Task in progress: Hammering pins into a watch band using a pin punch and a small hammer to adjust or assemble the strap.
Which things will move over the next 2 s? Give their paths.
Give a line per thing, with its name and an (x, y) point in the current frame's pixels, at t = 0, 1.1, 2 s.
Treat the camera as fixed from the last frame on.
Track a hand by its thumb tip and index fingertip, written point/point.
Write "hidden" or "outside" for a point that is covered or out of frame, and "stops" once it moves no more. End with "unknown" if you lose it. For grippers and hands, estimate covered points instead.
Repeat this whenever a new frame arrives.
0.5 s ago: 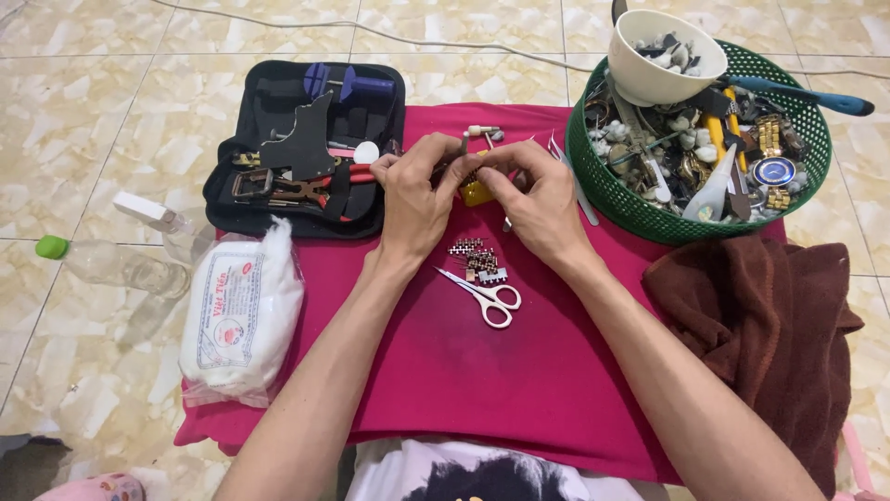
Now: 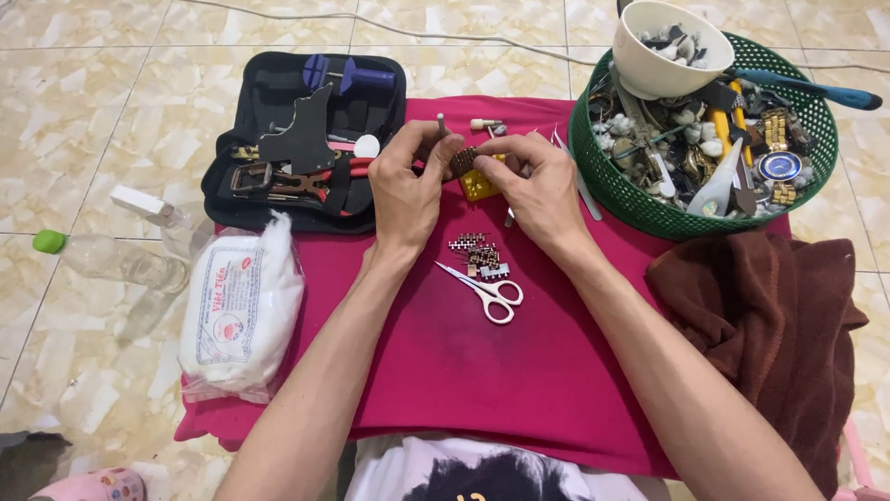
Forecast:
right hand: (481, 164)/(480, 152) (480, 196)/(487, 150) (483, 170)/(481, 154)

